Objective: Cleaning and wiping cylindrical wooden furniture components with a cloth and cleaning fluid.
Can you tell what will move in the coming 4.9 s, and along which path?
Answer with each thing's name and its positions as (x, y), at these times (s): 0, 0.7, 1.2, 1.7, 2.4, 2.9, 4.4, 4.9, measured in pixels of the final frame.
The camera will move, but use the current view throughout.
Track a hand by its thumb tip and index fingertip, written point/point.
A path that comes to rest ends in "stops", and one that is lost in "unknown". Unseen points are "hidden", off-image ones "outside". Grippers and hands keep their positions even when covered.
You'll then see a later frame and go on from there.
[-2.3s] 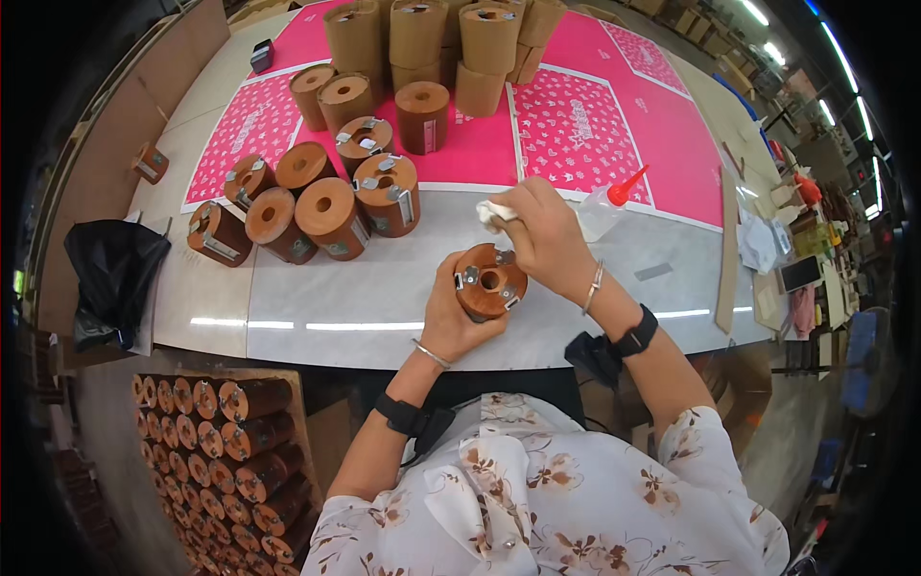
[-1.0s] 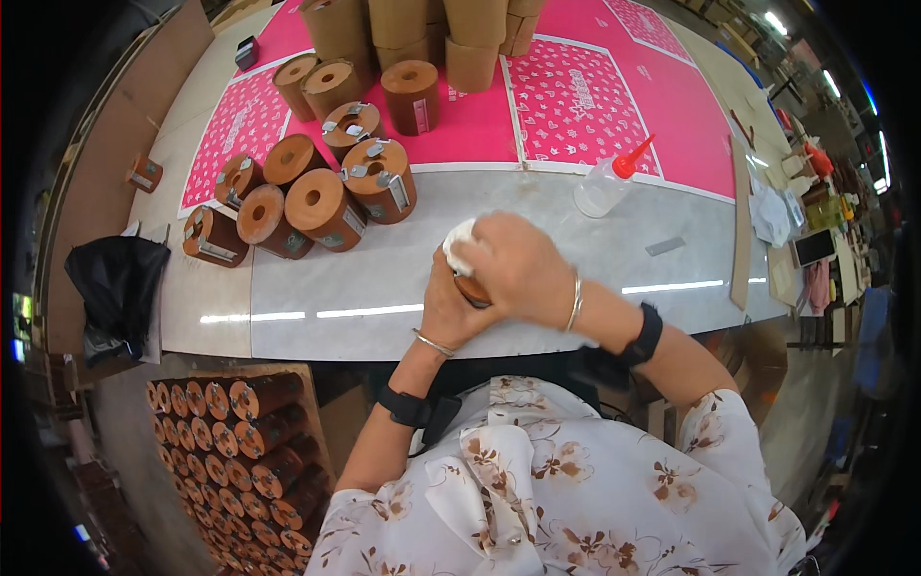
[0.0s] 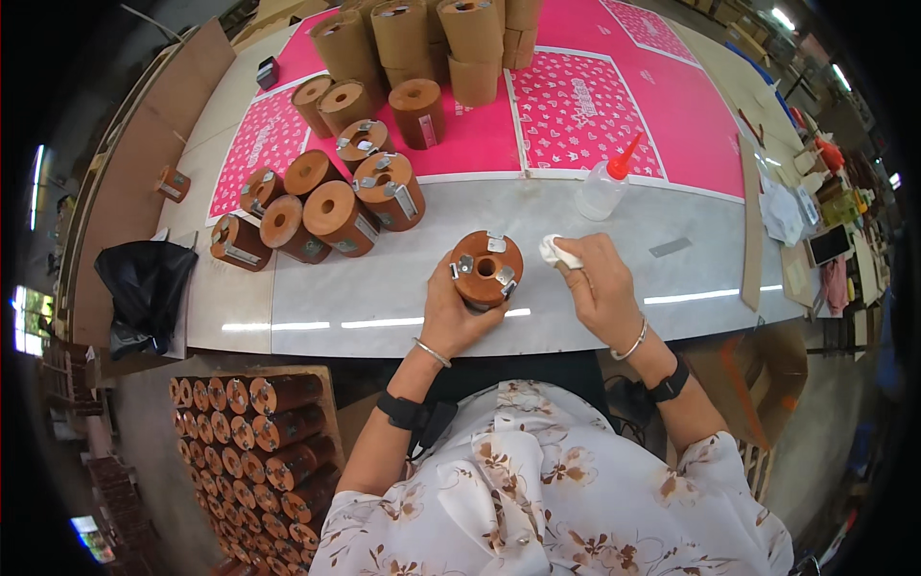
white wiping cloth: (557, 252) (440, 295) (482, 221) (445, 258) (482, 218) (425, 284) (512, 225) (519, 223)
brown wooden cylinder with metal brackets: (485, 271) (472, 258) (452, 270) (463, 266) (455, 264) (455, 268) (493, 268) (500, 278)
left hand: (503, 305)/(469, 250) (471, 303)/(426, 254) (462, 299)/(422, 255) (472, 306)/(438, 268) (459, 301)/(413, 260) (453, 298)/(416, 270) (497, 322)/(452, 267) (505, 324)/(468, 272)
right hand: (567, 267)/(560, 243) (455, 323)/(430, 302) (481, 251)/(482, 228) (450, 288)/(443, 263) (474, 257)/(474, 234) (422, 327)/(415, 297) (507, 255)/(504, 240) (525, 244)/(513, 222)

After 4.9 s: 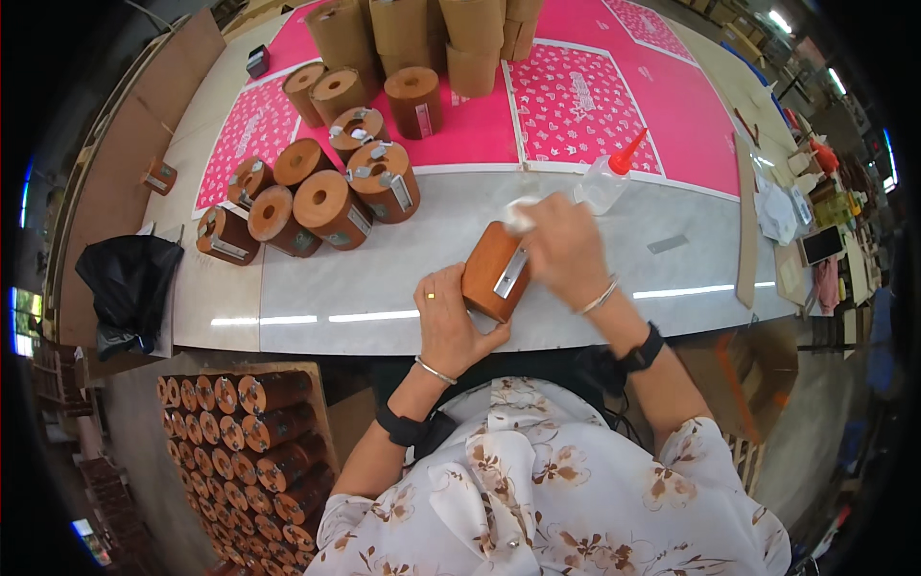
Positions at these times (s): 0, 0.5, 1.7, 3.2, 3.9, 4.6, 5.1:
white wiping cloth: (520, 215) (502, 233) (523, 248) (562, 285) (585, 252) (585, 247) (595, 251)
brown wooden cylinder with metal brackets: (498, 271) (491, 281) (461, 278) (457, 278) (489, 221) outside outside
left hand: (502, 318)/(466, 264) (501, 321)/(457, 261) (480, 311)/(439, 237) (484, 314)/(435, 253) (517, 256)/(454, 199) outside outside
right hand: (526, 237)/(514, 214) (507, 249)/(499, 227) (534, 263)/(523, 239) (571, 296)/(565, 283) (583, 265)/(583, 248) (582, 259)/(588, 243) (590, 263)/(595, 247)

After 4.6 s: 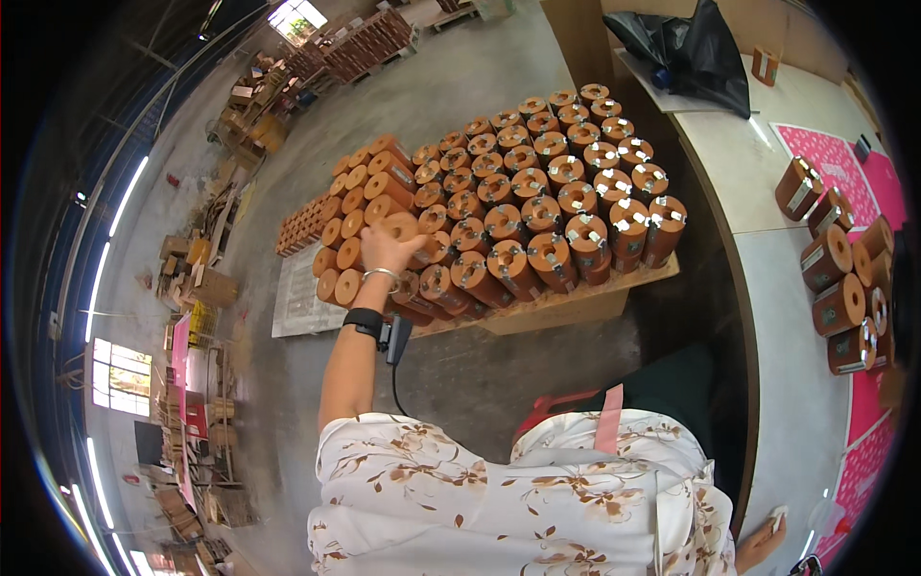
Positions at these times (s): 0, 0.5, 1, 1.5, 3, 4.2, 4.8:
white wiping cloth: (779, 517) (775, 526) (761, 534) (764, 515) (824, 429) (819, 399) (800, 482)
brown wooden cylinder with metal brackets: (404, 235) (390, 247) (405, 192) hidden hidden hidden hidden
brown wooden cylinder with metal brackets: (852, 347) (852, 347) (852, 347) (852, 347) (792, 438) (788, 393) (794, 438)
left hand: (423, 237)/(380, 221) (397, 236)/(357, 238) (419, 195)/(391, 184) (831, 391)/(856, 328) (776, 471)/(815, 423) (752, 433)/(787, 400) (774, 467)/(811, 422)
right hand: (771, 517)/(779, 519) (768, 524)/(776, 525) (755, 538)/(765, 533) (751, 525)/(767, 518) (819, 439)/(830, 429) (793, 405)/(803, 404) (785, 494)/(797, 484)

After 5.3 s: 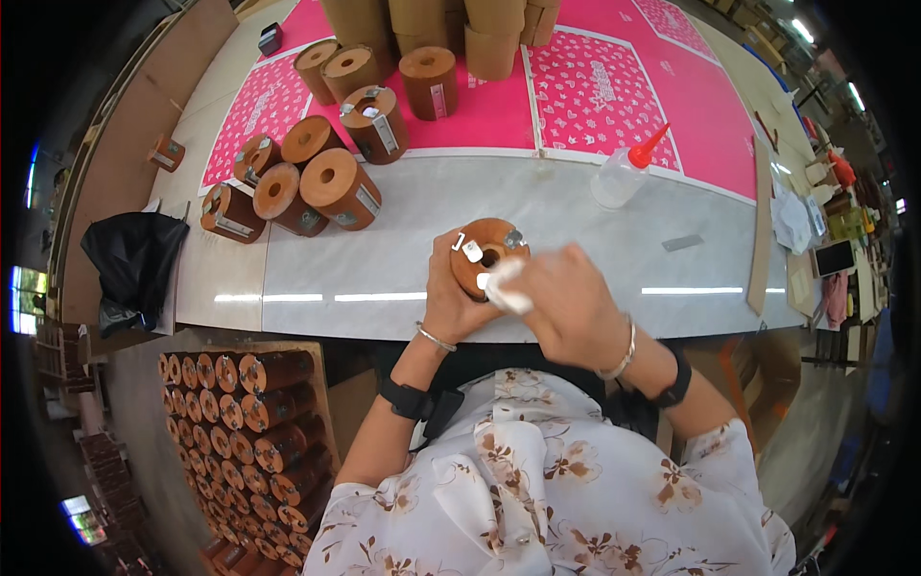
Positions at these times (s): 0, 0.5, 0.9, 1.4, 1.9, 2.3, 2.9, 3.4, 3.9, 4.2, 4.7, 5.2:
white wiping cloth: (504, 285) (529, 279) (539, 231) (493, 226) (491, 234) (465, 277) (517, 215) (471, 265) (468, 273) (479, 256) (483, 250) (525, 212)
brown wooden cylinder with metal brackets: (486, 259) (490, 259) (477, 242) (470, 246) (478, 256) (490, 247) (483, 261) (495, 256) (501, 257) (496, 244) (500, 247) (494, 258)
left hand: (516, 294)/(472, 231) (514, 300)/(464, 236) (494, 278)/(447, 228) (487, 293)/(438, 238) (495, 297)/(453, 241) (487, 296)/(446, 243) (498, 306)/(441, 252) (497, 307)/(448, 258) (497, 309)/(452, 256) (500, 298)/(459, 245) (499, 301)/(462, 250) (503, 311)/(463, 252)
right hand: (522, 304)/(508, 285) (543, 307)/(529, 289) (546, 249)/(542, 227) (501, 251)/(492, 227) (495, 263)/(493, 242) (474, 293)/(470, 274) (506, 256)/(506, 236) (460, 290)/(464, 281) (463, 296)/(463, 284) (483, 274)/(478, 257) (477, 270)/(479, 262) (527, 236)/(520, 214)

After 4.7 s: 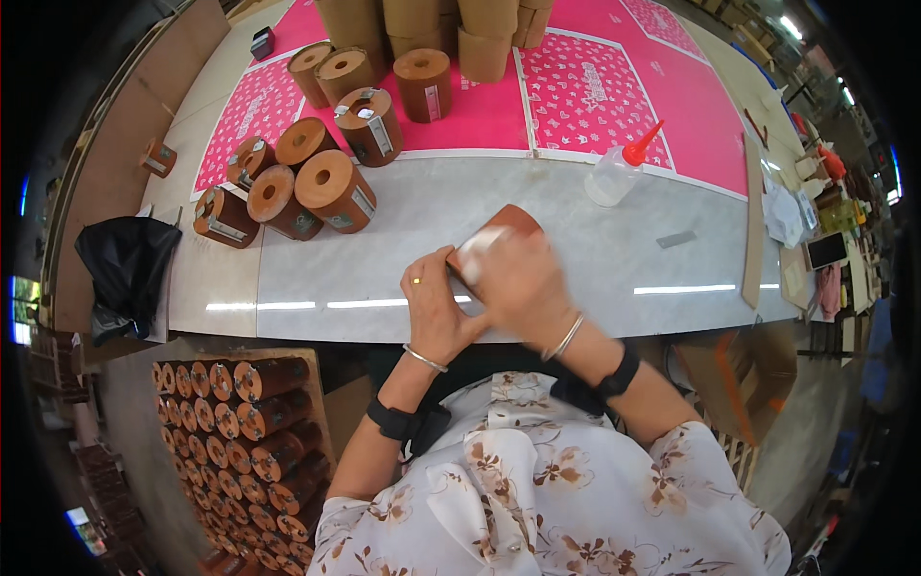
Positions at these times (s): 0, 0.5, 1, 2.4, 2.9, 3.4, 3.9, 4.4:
white wiping cloth: (481, 251) (521, 212) (484, 252) (574, 229) (481, 263) (464, 276) (486, 220) (493, 240)
brown wooden cylinder with metal brackets: (497, 248) (491, 259) (506, 244) (480, 275) (472, 271) (483, 268) stops
left hand: (496, 302)/(458, 251) (501, 312)/(459, 253) (499, 298)/(464, 244) (492, 316)/(464, 226) (504, 308)/(468, 236) stops
right hand: (476, 271)/(477, 262) (524, 236)/(517, 214) (480, 279)/(473, 261) (574, 235)/(567, 231) (499, 286)/(485, 274) (477, 299)/(467, 284) (498, 237)/(490, 223) (506, 251)/(496, 233)

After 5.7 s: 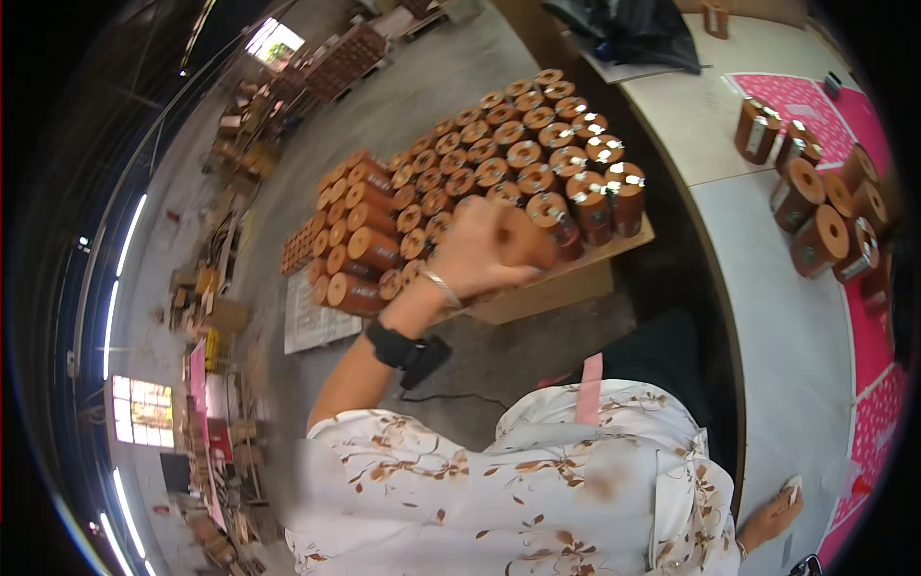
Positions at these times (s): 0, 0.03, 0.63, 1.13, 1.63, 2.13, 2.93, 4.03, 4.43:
white wiping cloth: (793, 488) (793, 492) (798, 491) (793, 502) (782, 480) (776, 478) (831, 390) (812, 419) (791, 422)
brown wooden cylinder with metal brackets: (521, 240) (494, 236) (371, 284) (379, 246) hidden hidden hidden hidden hidden
brown wooden cylinder with metal brackets: (820, 240) (820, 240) (820, 240) (820, 240) (820, 240) (816, 257) (794, 398) stops
left hand: (540, 277)/(525, 209) (504, 264)/(481, 204) (380, 282)/(345, 274) (393, 253)/(362, 244) (789, 262)/(795, 187) (808, 280)/(829, 229) (773, 431)/(812, 379) (773, 432)/(814, 382) (774, 425)/(811, 375)
right hand: (791, 492)/(795, 487) (792, 494)/(796, 489) (795, 494)/(803, 491) (787, 501)/(797, 499) (775, 487)/(784, 483) (765, 484)/(776, 481) (822, 407)/(832, 396) (796, 434)/(812, 418) (774, 439)/(784, 434)

